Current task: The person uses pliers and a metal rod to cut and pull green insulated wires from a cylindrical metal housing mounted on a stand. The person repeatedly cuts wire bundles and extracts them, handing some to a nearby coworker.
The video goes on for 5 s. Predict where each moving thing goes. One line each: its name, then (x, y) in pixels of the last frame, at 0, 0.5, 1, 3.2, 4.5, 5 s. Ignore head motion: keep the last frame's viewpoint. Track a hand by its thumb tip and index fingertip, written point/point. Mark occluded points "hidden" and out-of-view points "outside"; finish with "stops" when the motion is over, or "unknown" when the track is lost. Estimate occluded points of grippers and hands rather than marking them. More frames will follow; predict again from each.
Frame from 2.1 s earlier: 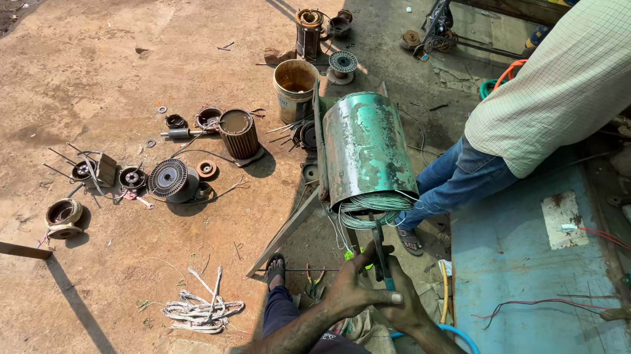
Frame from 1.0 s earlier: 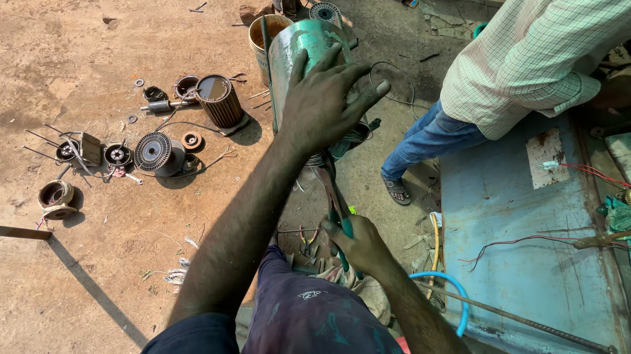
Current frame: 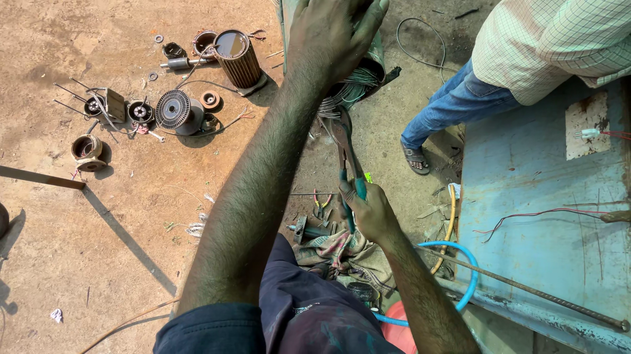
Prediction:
teal-handled cutting pliers: (351, 167) (341, 173) (393, 168) hidden hidden hidden
green cylindrical metal housing: (333, 29) (336, 29) (334, 26) (350, 15) hidden hidden
bundle of green insulated wires: (353, 88) (353, 88) (353, 88) (390, 61) (396, 64) (397, 67)
left hand: (380, 10)/(368, 0) (371, 2)/outside (377, 3)/(362, 11) outside unknown
right hand: (341, 184)/(341, 205) (332, 194)/(337, 220) (386, 182)/(391, 192) (368, 76)/(431, 27) (345, 74)/(411, 27) (347, 83)/(392, 45)

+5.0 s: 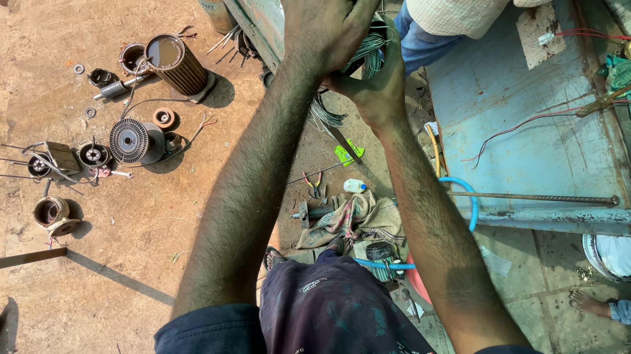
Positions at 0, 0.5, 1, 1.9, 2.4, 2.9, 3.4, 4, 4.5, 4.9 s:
teal-handled cutting pliers: hidden hidden hidden (412, 136) (397, 123) (388, 116) (380, 114) (375, 115) (395, 122) (403, 127)
green cylindrical metal housing: hidden (305, 15) (300, 2) stops
bundle of green insulated wires: (369, 53) (360, 55) (367, 68) (366, 74) stops
right hand: (325, 83)/(357, 32) (367, 84)/(384, 31) (353, 79)/(356, 77) (432, 160)/(442, 154) (403, 142)/(418, 138) (380, 120)/(392, 121) (365, 131)/(363, 96) (367, 139)/(344, 97) (400, 145)/(398, 138) (405, 149)/(401, 130)

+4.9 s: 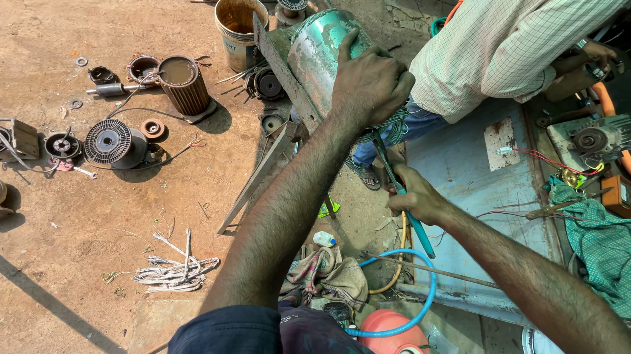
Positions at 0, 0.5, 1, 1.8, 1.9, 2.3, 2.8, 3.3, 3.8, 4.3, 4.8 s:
teal-handled cutting pliers: (395, 185) (389, 183) (382, 176) (378, 177) (375, 177) (359, 181) (365, 182) (353, 194) (354, 198) (347, 195) (348, 199)
green cylindrical metal housing: (337, 65) (342, 74) (342, 78) (342, 78) (342, 78) (342, 78) (337, 71) (330, 73) (333, 74) stops
left hand: (408, 69)/(399, 77) (385, 98)/(388, 87) (391, 201)/(391, 176) (391, 202)/(388, 183) (389, 203)/(386, 184) (359, 121)/(345, 129) (390, 79)/(385, 72) (383, 83)/(383, 73) stops
right hand: (395, 205)/(393, 188) (379, 198)/(376, 179) (385, 220)/(381, 202) (374, 211)/(374, 201) (372, 209)/(373, 201) (349, 193)/(352, 196) (354, 198)/(363, 196) (342, 215)/(344, 218) (339, 207)/(346, 230) (334, 227)/(326, 209) (333, 223)/(338, 230)

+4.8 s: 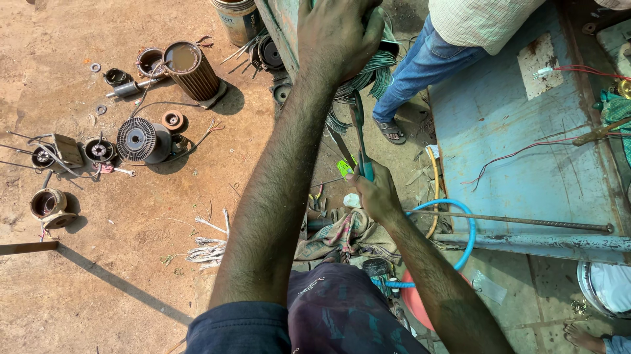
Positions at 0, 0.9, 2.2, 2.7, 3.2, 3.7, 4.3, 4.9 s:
teal-handled cutting pliers: (362, 149) (361, 152) (371, 153) (357, 168) (342, 174) (398, 141) (377, 105) hidden
bundle of green insulated wires: (373, 71) (373, 71) (373, 71) (373, 71) (373, 71) (373, 71) (373, 71) (399, 56)
left hand: (377, 11)/(372, 1) (378, 12)/(372, 2) (376, 15)/(368, 3) (379, 18)/(368, 3) (380, 13)/outside (380, 12)/outside (378, 15)/outside (388, 3)/outside
right hand: (350, 175)/(357, 182) (356, 186)/(354, 185) (383, 188)/(369, 181) (366, 201)/(368, 202) (348, 214)/(334, 185) (401, 175)/(393, 153) (366, 118)/(367, 108) (367, 71)/(419, 7)

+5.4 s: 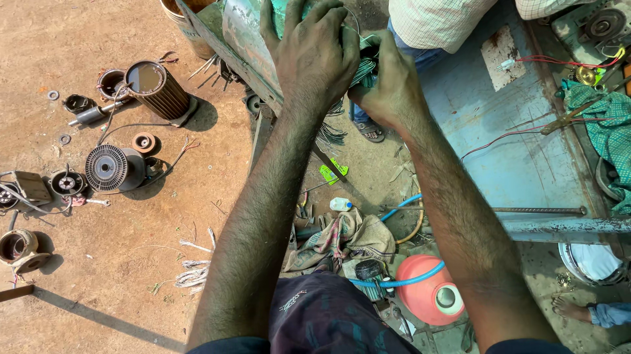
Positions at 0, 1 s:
right hand: (346, 87)/(365, 42) (360, 91)/(363, 39)

